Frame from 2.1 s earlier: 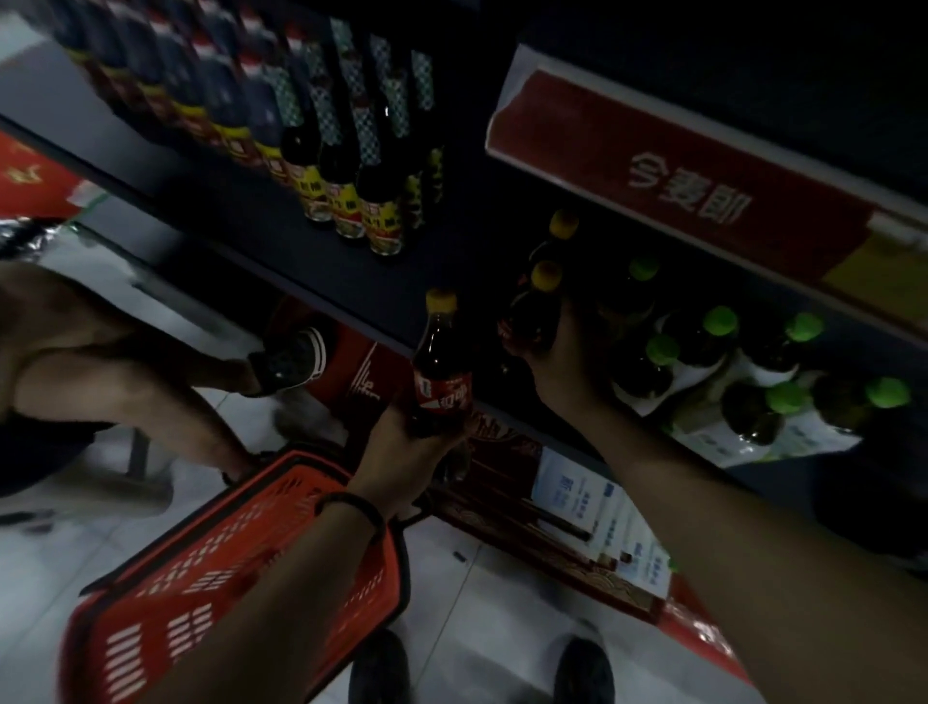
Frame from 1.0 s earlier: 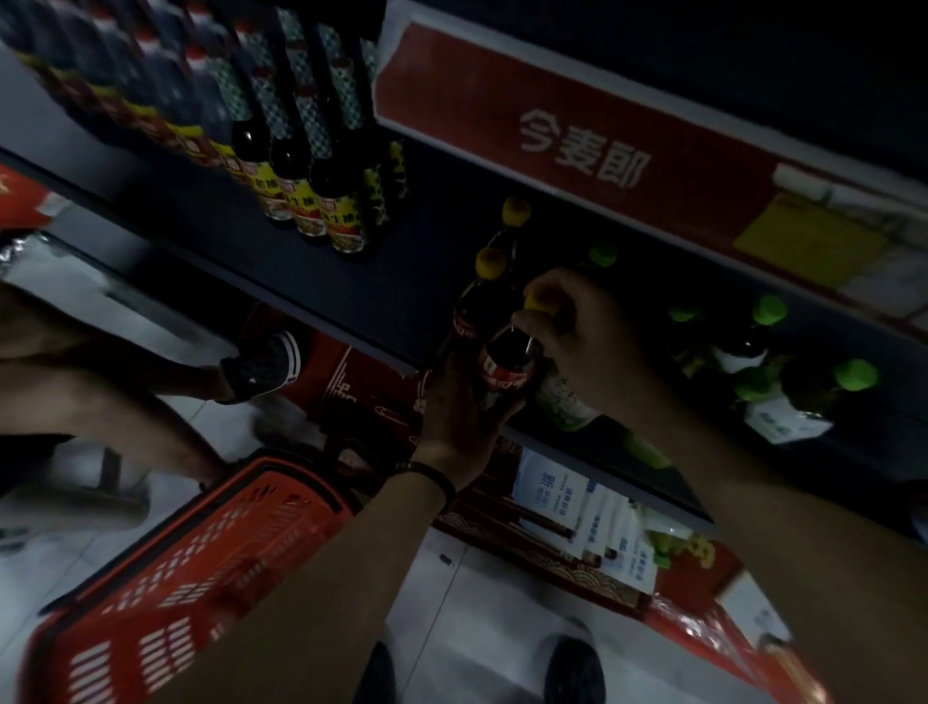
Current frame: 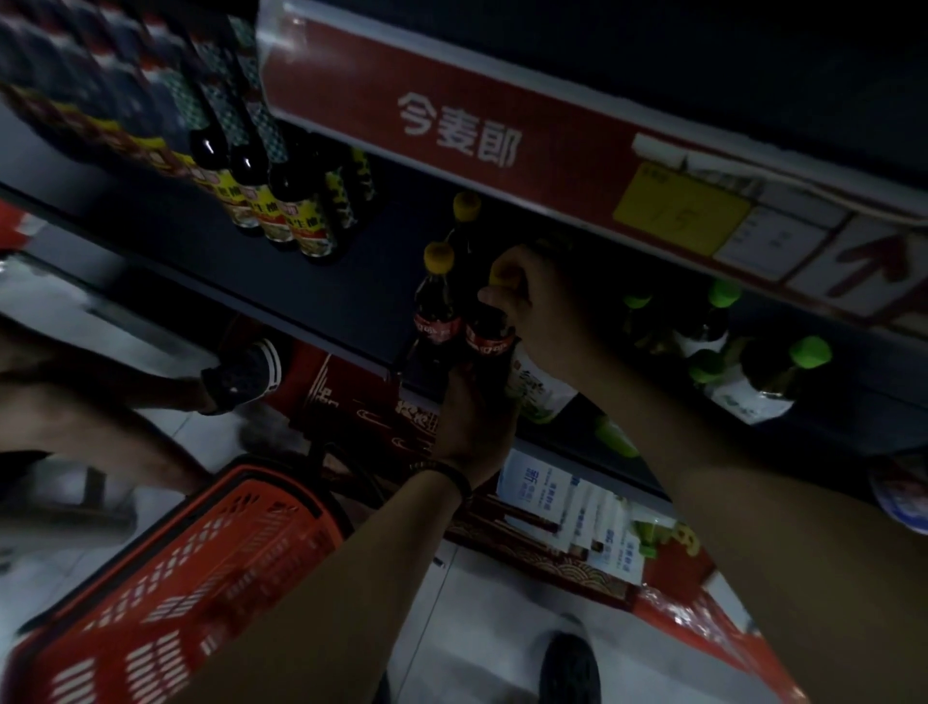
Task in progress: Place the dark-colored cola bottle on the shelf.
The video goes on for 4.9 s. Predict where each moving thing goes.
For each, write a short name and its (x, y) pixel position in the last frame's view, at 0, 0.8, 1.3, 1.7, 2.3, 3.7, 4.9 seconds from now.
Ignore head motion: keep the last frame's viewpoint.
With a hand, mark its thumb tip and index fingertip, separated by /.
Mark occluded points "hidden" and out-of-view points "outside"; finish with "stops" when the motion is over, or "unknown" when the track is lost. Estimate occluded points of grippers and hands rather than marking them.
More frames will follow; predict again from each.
large green tea bottle: hidden (657, 405) (666, 405) (647, 429) outside hidden hidden
large green tea bottle: (544, 385) (575, 391) (609, 407) (606, 405) (637, 412) stops
left hand: (510, 398)/(475, 359) (575, 446)/(514, 378) (583, 457)/(552, 406) (591, 469)/(560, 410) outside unknown
right hand: (481, 292)/(491, 285) (622, 433)/(686, 403) (643, 424)/(709, 383) (636, 468)/(697, 404) unknown

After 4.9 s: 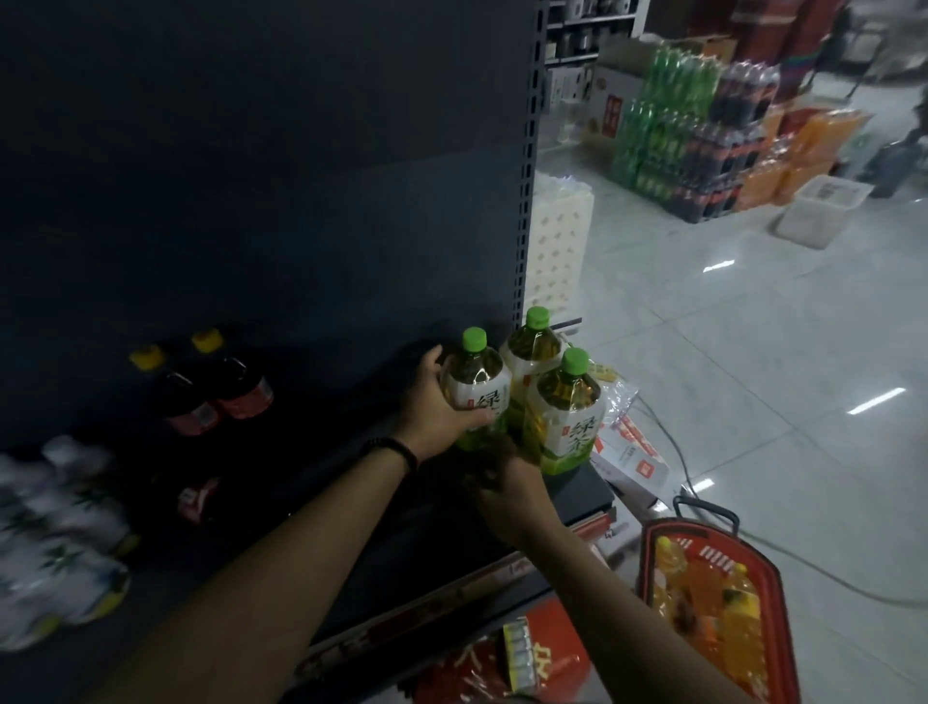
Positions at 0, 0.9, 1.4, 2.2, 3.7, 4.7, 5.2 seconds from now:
large green tea bottle: outside outside outside outside (398, 506) (498, 445) (498, 440)
left hand: (490, 419)/(440, 353) outside outside outside (417, 513)/(415, 440) (519, 469)/(469, 418) (502, 480)/(457, 428)
right hand: (467, 481)/(478, 438) outside outside outside (391, 582)/(428, 472) (548, 451)/(589, 406) (559, 463)/(606, 426)

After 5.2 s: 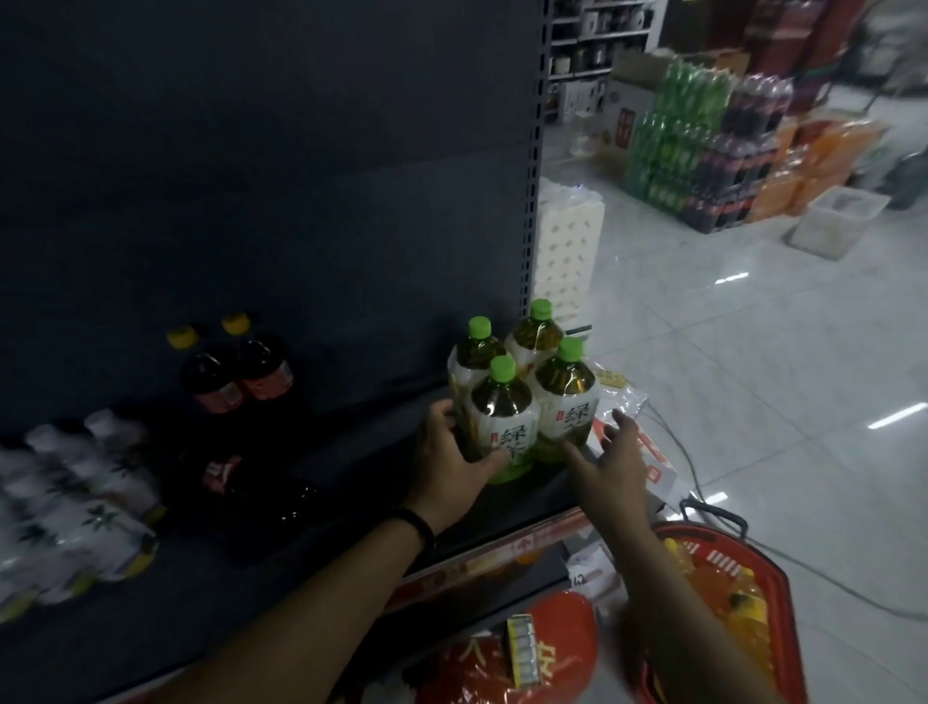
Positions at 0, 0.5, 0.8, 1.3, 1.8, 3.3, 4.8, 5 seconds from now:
large green tea bottle: (131, 690) (131, 690) (131, 690) (131, 690) (173, 652) outside (422, 401) (420, 400)
left hand: (505, 459)/(463, 410) outside outside outside outside outside (430, 423)/(405, 377) (426, 430)/(399, 377)
right hand: (559, 446)/(605, 413) (323, 676)/(314, 670) outside outside (160, 700)/(220, 628) outside (408, 484)/(430, 438) (400, 487)/(422, 442)

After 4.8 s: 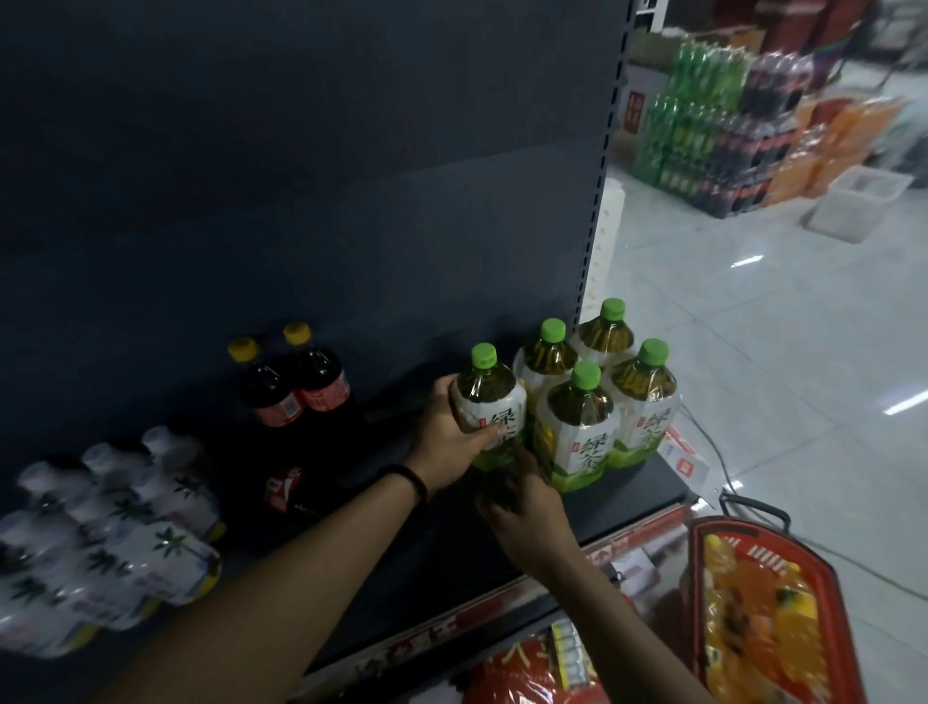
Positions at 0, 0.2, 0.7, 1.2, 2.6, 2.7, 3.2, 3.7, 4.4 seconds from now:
large green tea bottle: hidden hidden hidden hidden outside outside outside hidden (461, 598)
left hand: (498, 433)/(467, 384) (496, 440)/(461, 384) (345, 651)/(324, 681) outside outside outside outside outside (506, 587)/(456, 503)
right hand: (483, 498)/(499, 448) (477, 502)/(492, 453) (387, 579)/(377, 563) outside outside/(208, 680) outside outside outside (439, 617)/(496, 526)

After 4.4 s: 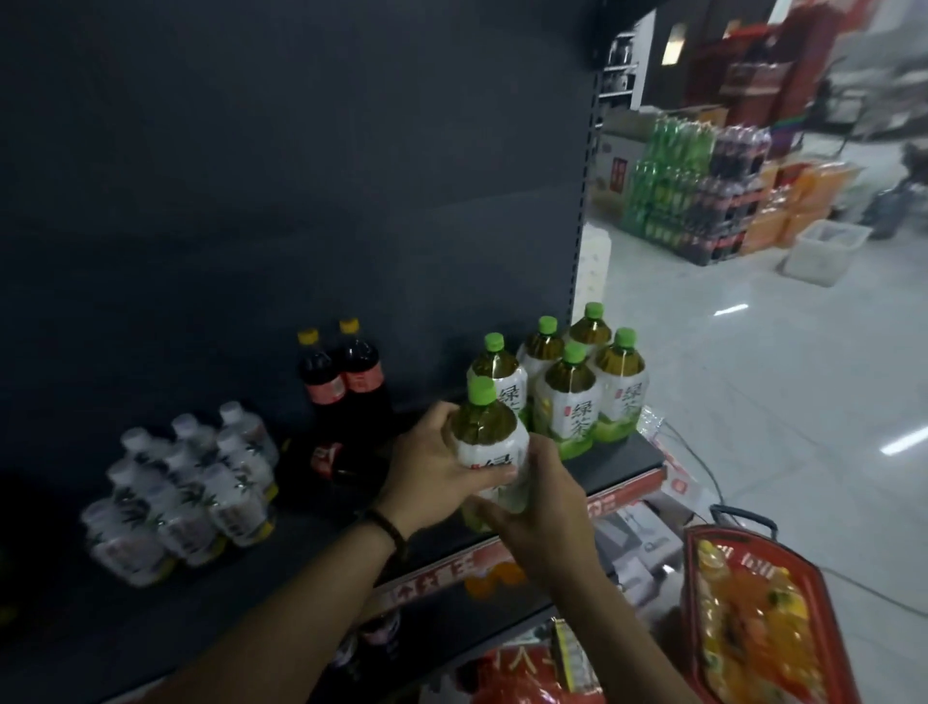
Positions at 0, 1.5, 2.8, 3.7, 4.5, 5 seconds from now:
large green tea bottle: (489, 450) (514, 418) hidden hidden hidden (515, 418)
left hand: (516, 481)/(478, 429) (530, 437)/(486, 394) outside outside outside (185, 697)/(167, 584)
right hand: (468, 503)/(508, 441) (512, 478)/(536, 434) outside outside outside outside/(204, 644)

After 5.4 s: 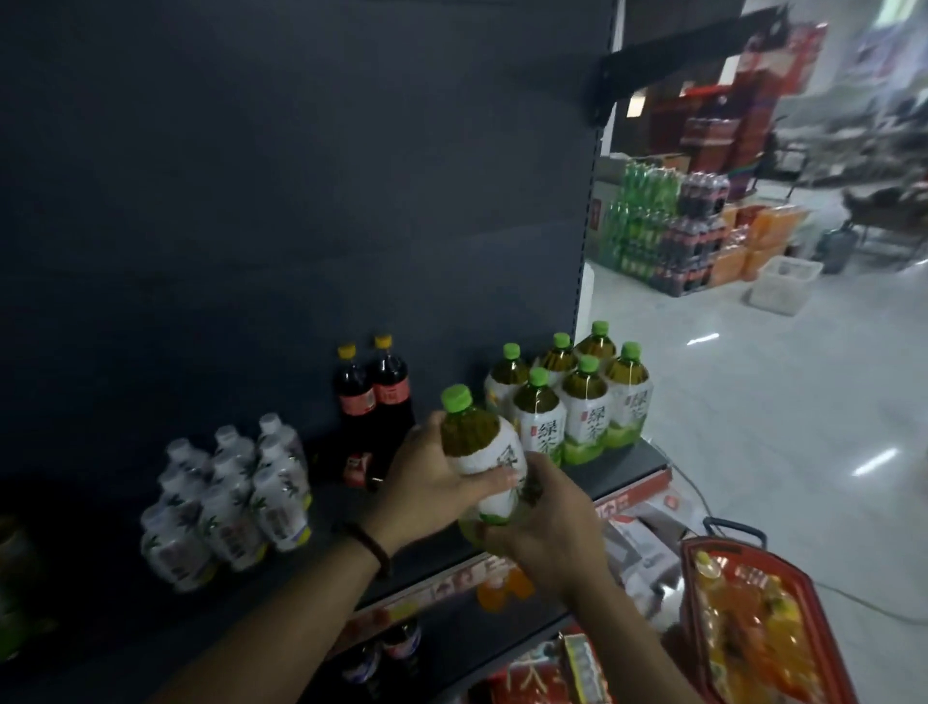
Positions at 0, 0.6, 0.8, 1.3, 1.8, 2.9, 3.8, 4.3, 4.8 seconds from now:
large green tea bottle: (483, 462) (482, 414) (478, 415) (473, 403) (469, 398) hidden hidden hidden hidden
left hand: (517, 476)/(480, 425) (493, 428)/(473, 389) (487, 429)/(471, 393) (480, 422)/(464, 379) (463, 414)/(436, 375) outside outside outside outside
right hand: (468, 530)/(507, 461) (470, 466)/(488, 431) (471, 470)/(488, 437) (464, 466)/(484, 436) (463, 464)/(476, 435) outside outside outside outside

